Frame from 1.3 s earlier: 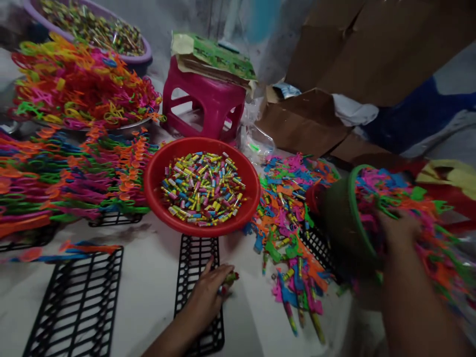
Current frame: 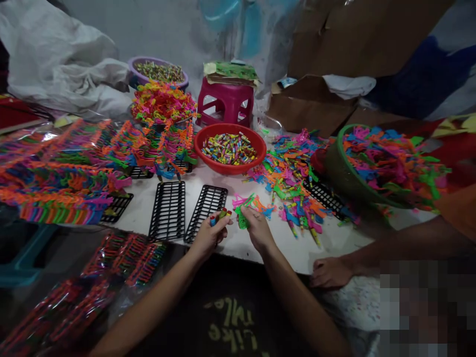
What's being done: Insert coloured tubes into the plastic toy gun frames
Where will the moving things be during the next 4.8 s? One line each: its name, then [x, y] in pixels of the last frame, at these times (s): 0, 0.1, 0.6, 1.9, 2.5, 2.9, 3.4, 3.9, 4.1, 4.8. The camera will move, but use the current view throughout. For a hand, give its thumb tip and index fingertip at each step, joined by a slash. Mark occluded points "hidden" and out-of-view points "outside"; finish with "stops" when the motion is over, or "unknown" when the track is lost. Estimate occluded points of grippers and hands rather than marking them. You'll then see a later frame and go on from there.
bunch of coloured tubes: [219, 216] [220, 216] [229, 216] [229, 209] [233, 216] [232, 215] [231, 219] [227, 220] hidden hidden
green toy gun frame: [242, 213] [241, 215] [251, 209] [280, 184] [280, 184] [280, 184] hidden hidden hidden hidden
pink toy gun frame: [239, 202] [239, 202] [239, 202] [247, 208] [244, 196] [239, 199] [241, 200] [262, 182] stops
orange toy gun frame: [266, 211] [266, 211] [266, 211] [266, 211] [266, 211] [266, 211] [266, 211] [251, 207] [239, 211] [231, 201]
blue toy gun frame: hidden hidden hidden [264, 202] [264, 202] [264, 202] [264, 202] [256, 215] [248, 220] [241, 203]
left hand: [231, 216]/[230, 220] [230, 216]/[230, 221] [242, 217]/[239, 219] [237, 208]/[237, 208] [241, 215]/[242, 212] [241, 215]/[244, 218] [241, 215]/[241, 222] [238, 218]/[236, 218] [241, 214]/[240, 217] [234, 211]/[233, 210]
right hand: [242, 207]/[240, 217] [239, 208]/[242, 221] [248, 210]/[253, 224] [245, 208]/[247, 214] [250, 198]/[250, 205] [246, 202]/[247, 210] [244, 208]/[247, 219] [253, 219]/[259, 211] [239, 223]/[244, 217] [237, 211]/[242, 210]

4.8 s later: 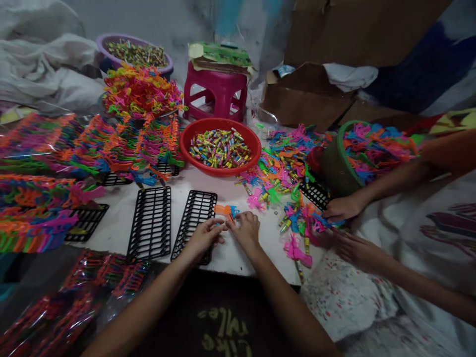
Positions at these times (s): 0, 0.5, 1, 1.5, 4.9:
orange toy gun frame: [222, 210] [237, 230] [297, 205] [244, 225] hidden
left hand: [225, 225]/[225, 222] [237, 222]/[233, 219] [242, 224]/[240, 217] [236, 223]/[237, 221] [224, 153]/[226, 148]
right hand: [229, 220]/[235, 218] [239, 223]/[240, 217] [307, 197]/[299, 206] [244, 209]/[243, 216] [373, 129]/[376, 126]

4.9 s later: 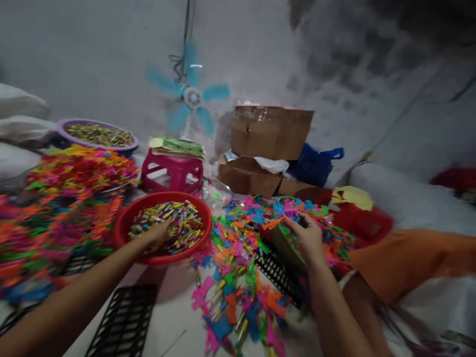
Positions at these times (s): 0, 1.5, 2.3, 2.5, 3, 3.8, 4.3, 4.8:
handful of coloured tubes: hidden outside outside [136, 330] outside outside outside outside
blue toy gun frame: [281, 210] [166, 305] [166, 305] [166, 305] [166, 305] outside outside [183, 350]
orange toy gun frame: [271, 223] outside stops
pink toy gun frame: [291, 209] hidden [143, 352] stops
left hand: [170, 233]/[175, 226] [138, 339]/[144, 348] [136, 353]/[156, 349] [151, 325]/[156, 319] outside/[162, 349] outside/[165, 350] outside unknown
right hand: [286, 218]/[290, 213] outside outside [184, 347]/[183, 341] outside [176, 325]/[176, 336] [184, 320]/[181, 307] [185, 332]/[190, 336]

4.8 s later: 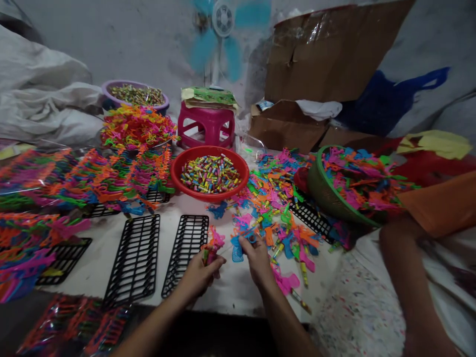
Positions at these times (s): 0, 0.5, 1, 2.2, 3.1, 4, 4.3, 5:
black plastic rack: [185, 253] [185, 253] [185, 253] [192, 246] [186, 246] stops
handful of coloured tubes: [206, 254] [208, 258] [223, 268] [220, 255] [220, 260] [208, 244] [219, 246] [222, 242]
blue toy gun frame: [237, 247] [235, 253] [237, 257] hidden hidden hidden hidden hidden
orange toy gun frame: [210, 243] [210, 243] [210, 243] [234, 266] [238, 249] hidden hidden hidden
pink toy gun frame: [217, 239] [217, 239] [217, 239] [238, 248] [234, 241] [240, 226] [234, 240] [238, 233]
blue toy gun frame: hidden hidden hidden hidden hidden [236, 244] [234, 245] [238, 256]
right hand: [239, 236]/[241, 241] [236, 242]/[238, 246] [237, 248]/[239, 250] [243, 247]/[239, 248] [238, 242]/[237, 247] [235, 230]/[242, 217] [230, 245]/[228, 234] [237, 236]/[238, 243]

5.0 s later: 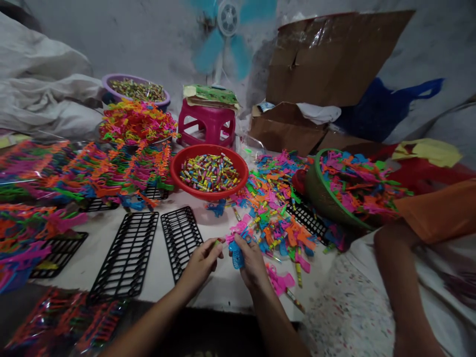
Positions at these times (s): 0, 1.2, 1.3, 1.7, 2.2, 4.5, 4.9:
blue toy gun frame: [217, 207] [217, 207] [217, 207] [217, 207] [216, 222] [224, 226] [224, 226]
left hand: [223, 244]/[226, 245] [229, 259]/[234, 262] [232, 260]/[236, 263] [217, 248]/[216, 235] [210, 250]/[215, 242] [216, 164]/[216, 165] [206, 171]/[204, 170]
right hand: [236, 234]/[236, 241] [234, 239]/[233, 248] [236, 238]/[234, 246] [265, 211]/[268, 205] [217, 232]/[214, 225] [232, 215]/[230, 217] [234, 223]/[230, 225]

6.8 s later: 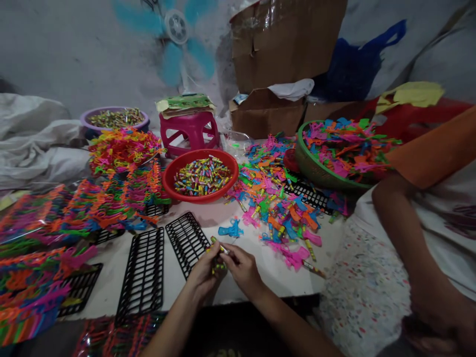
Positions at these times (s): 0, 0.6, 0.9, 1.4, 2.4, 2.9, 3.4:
blue toy gun frame: [231, 230] [229, 229] [234, 230] [228, 263] [241, 235] hidden hidden
bundle of coloured tubes: [217, 252] [213, 252] [205, 250] [212, 250] [226, 254] [230, 266] [228, 262]
left hand: [219, 239]/[219, 243] [226, 254]/[222, 253] [217, 247]/[216, 247] [223, 251]/[221, 254] [236, 254]/[235, 248] [234, 265]/[237, 257] [232, 261]/[236, 256]
right hand: [224, 255]/[221, 246] [233, 228]/[238, 225] [231, 231]/[233, 239] [232, 262]/[228, 251] [243, 227]/[243, 232] [321, 154]/[322, 154] unknown

